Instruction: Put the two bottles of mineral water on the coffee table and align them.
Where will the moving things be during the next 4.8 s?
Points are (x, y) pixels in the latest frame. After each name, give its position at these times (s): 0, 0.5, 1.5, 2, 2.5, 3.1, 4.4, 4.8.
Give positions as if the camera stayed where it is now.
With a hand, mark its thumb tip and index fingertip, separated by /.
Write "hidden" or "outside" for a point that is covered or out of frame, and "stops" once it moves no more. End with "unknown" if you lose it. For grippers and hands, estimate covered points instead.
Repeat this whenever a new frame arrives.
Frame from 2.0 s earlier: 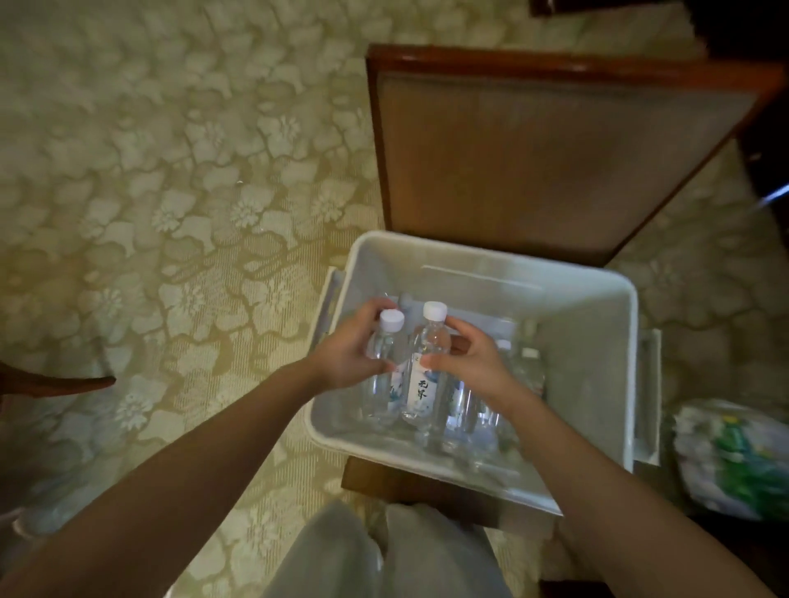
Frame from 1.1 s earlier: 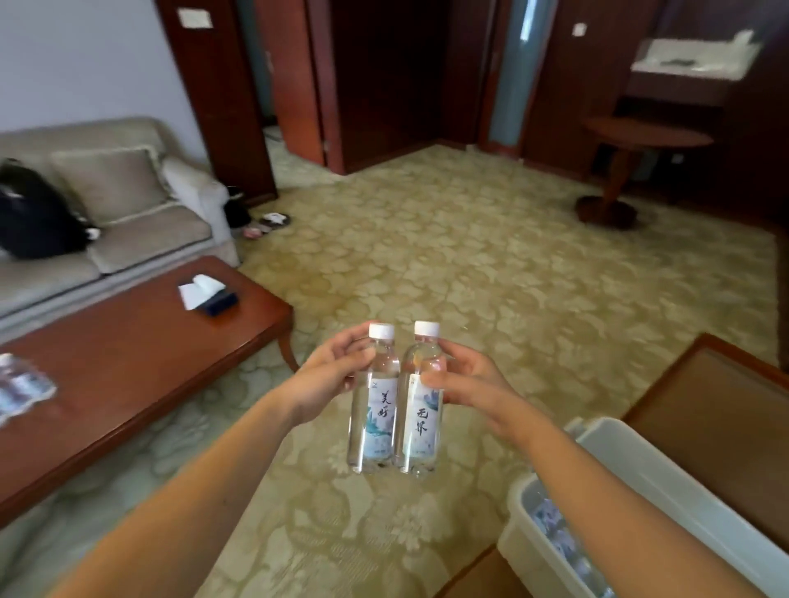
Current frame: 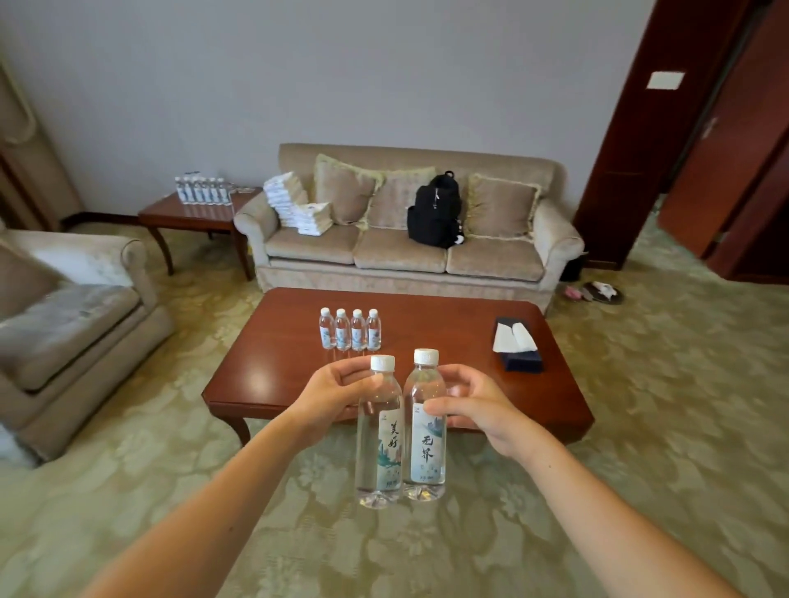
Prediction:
clear water bottle with white cap: (380, 433) (388, 329) (399, 307) (395, 341) (395, 344) (395, 345) (388, 333) (387, 331)
clear water bottle with white cap: (425, 427) (419, 325) (417, 311) (410, 341) (412, 346) stops
left hand: (383, 382)/(384, 363) (390, 293)/(388, 281) (401, 291)/(400, 282) (396, 332)/(396, 320) (397, 333)/(398, 322) (388, 342)/(390, 329) (385, 345)/(385, 333) (383, 345)/(383, 333)
right hand: (423, 408)/(429, 378) (417, 308)/(420, 290) (418, 307)/(421, 293) (409, 342)/(413, 327) (411, 347)/(414, 331) (398, 327)/(390, 321) (389, 315)/(395, 319) (387, 315)/(392, 318)

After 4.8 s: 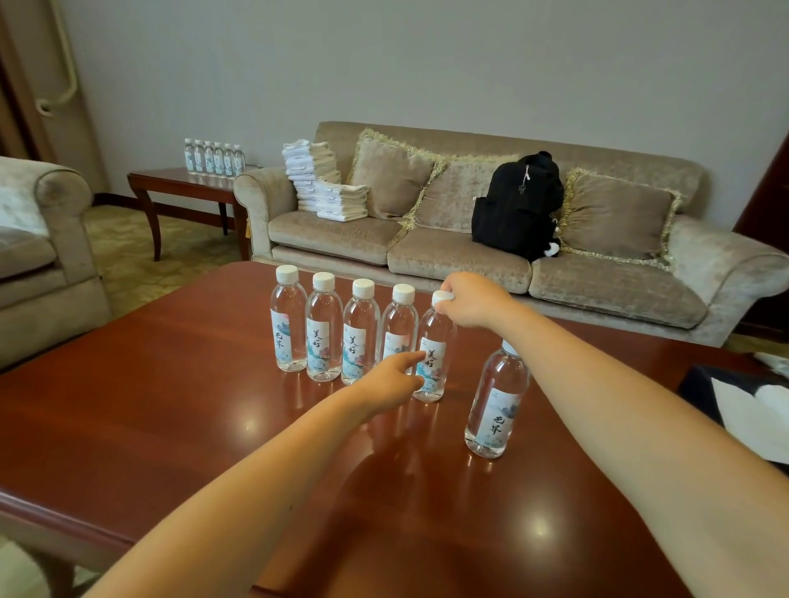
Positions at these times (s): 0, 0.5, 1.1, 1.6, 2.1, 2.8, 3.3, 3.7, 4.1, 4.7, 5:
clear water bottle with white cap: (497, 399) (497, 399) (498, 397) (484, 369) (472, 354) stops
left hand: (418, 380)/(423, 351) (431, 393)/(432, 369) (478, 424)/(478, 399) (476, 408)/(471, 383) (466, 396)/(459, 374) (451, 411)/(451, 376) (429, 450)/(438, 401) (461, 429)/(447, 359) (659, 192)/(544, 167) unknown
right hand: (439, 304)/(452, 314) (448, 314)/(453, 294) (505, 359)/(503, 342) (488, 329)/(488, 325) (475, 316)/(473, 313) (488, 397)/(510, 356) (464, 445)/(485, 396) (486, 426)/(512, 381) (745, 189)/(743, 175) unknown

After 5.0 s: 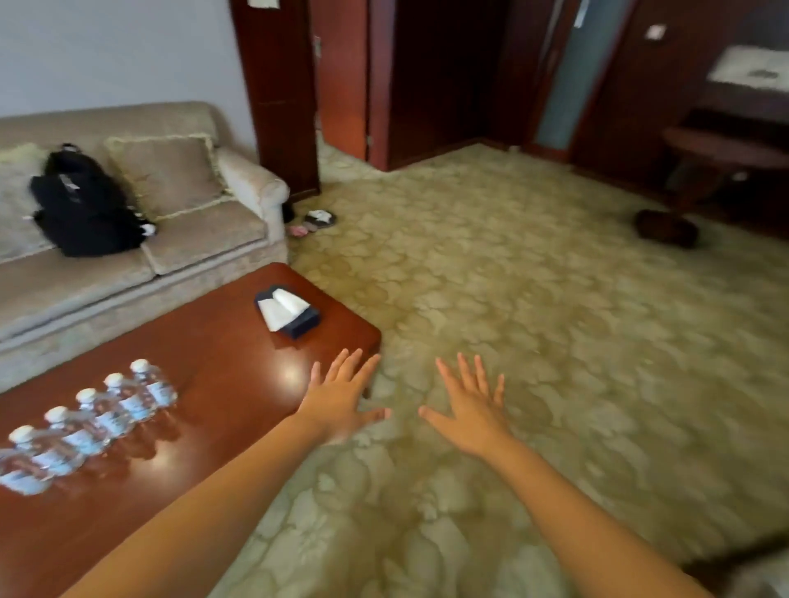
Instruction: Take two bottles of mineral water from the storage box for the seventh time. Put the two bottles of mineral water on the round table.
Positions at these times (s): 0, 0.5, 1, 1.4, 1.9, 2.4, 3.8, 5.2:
clear water bottle with white cap: hidden hidden hidden outside outside outside outside (737, 394)
left hand: (396, 410)/(377, 354) outside/(679, 502) outside outside outside outside outside (757, 350)/(753, 360)
right hand: (420, 405)/(439, 353) outside outside outside outside outside outside outside

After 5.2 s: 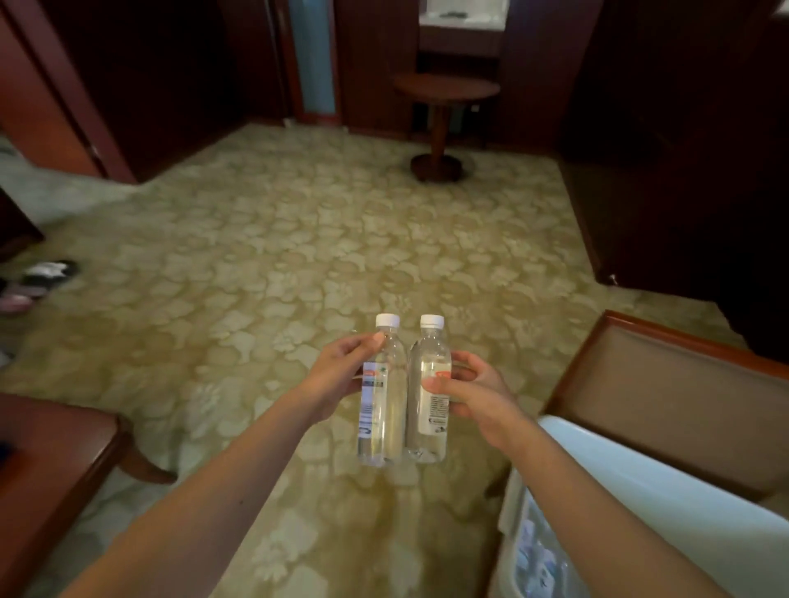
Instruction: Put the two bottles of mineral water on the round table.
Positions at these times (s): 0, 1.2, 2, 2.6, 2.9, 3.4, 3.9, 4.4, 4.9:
clear water bottle with white cap: (382, 392) (331, 162) (361, 101) (399, 72) (404, 64) (414, 52) (427, 44) (427, 52) (428, 65)
clear water bottle with white cap: (429, 390) (360, 161) (378, 103) (412, 74) (416, 65) (424, 54) (436, 46) (436, 53) (436, 67)
left hand: (382, 339)/(391, 345) (330, 129)/(330, 135) (363, 81)/(363, 89) (401, 54)/(397, 63) (407, 49)/(405, 55) (417, 39)/(416, 45) (429, 33)/(427, 37) (430, 44)/(427, 48) (430, 62)/(428, 60)
right hand: (422, 388)/(438, 357) (357, 155)/(365, 145) (376, 100)/(383, 95) (411, 72)/(415, 68) (415, 64)/(419, 60) (424, 53)/(428, 50) (435, 46)/(438, 42) (435, 54)/(438, 50) (434, 68)/(439, 65)

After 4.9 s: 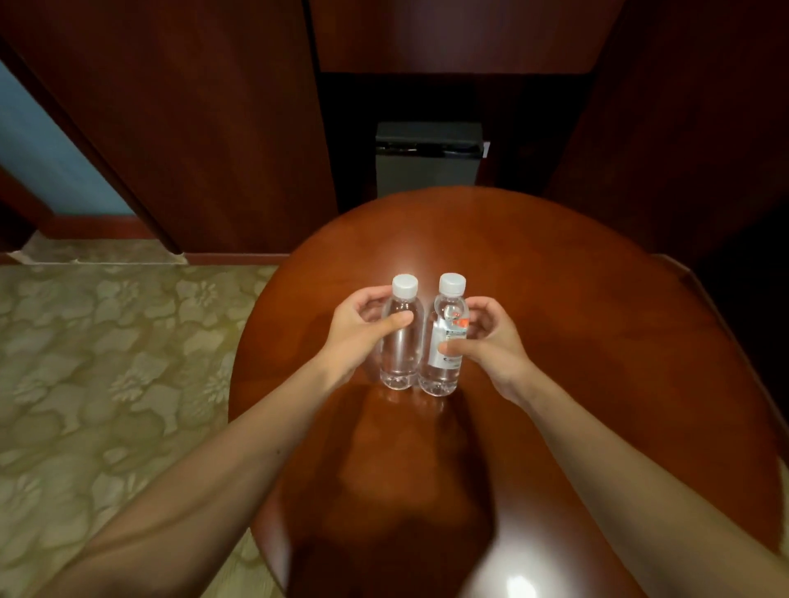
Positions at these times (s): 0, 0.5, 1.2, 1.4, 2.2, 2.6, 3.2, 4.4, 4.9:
clear water bottle with white cap: (401, 334) (400, 354) (399, 366) (398, 370) (392, 380) (393, 377) (401, 373) (404, 380) (404, 380)
clear water bottle with white cap: (445, 337) (441, 357) (443, 376) (441, 375) (460, 380) (460, 379) (443, 374) stops
left hand: (410, 322)/(395, 293) (413, 358)/(394, 314) (390, 356)/(405, 310) (383, 343)/(415, 317) (419, 349)/(381, 332) (403, 365)/(399, 341) (408, 357)/(408, 333) (415, 451)/(374, 358) outside/(460, 534)
right hand: (442, 358)/(459, 313) (441, 384)/(458, 339) (456, 365)/(441, 319) (450, 356)/(440, 321) (450, 351)/(484, 344) (476, 367)/(465, 352) (449, 358)/(452, 344) (473, 463)/(496, 372) outside/(572, 528)

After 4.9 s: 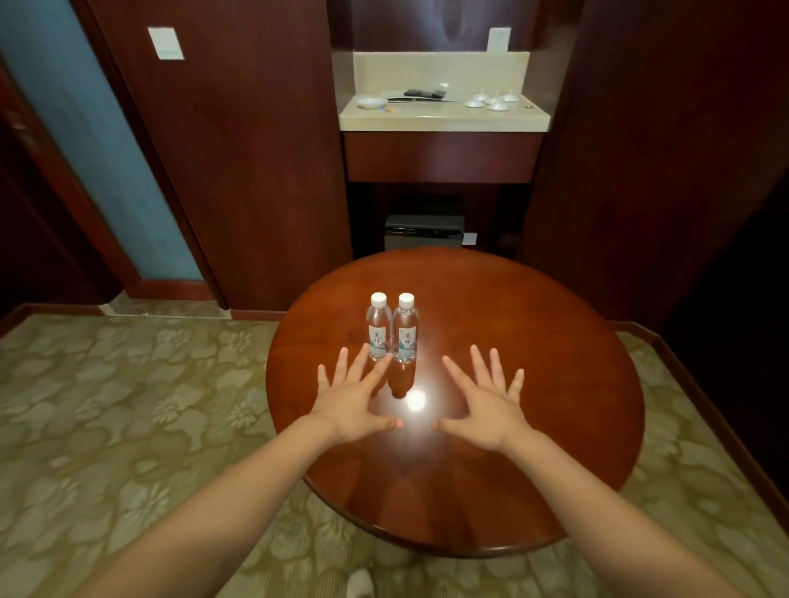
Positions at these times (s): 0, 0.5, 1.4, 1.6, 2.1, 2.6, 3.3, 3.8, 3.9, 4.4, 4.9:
left hand: (405, 420)/(389, 349) (509, 480)/(510, 385) unknown
right hand: (432, 419)/(446, 353) (531, 502)/(590, 422) unknown

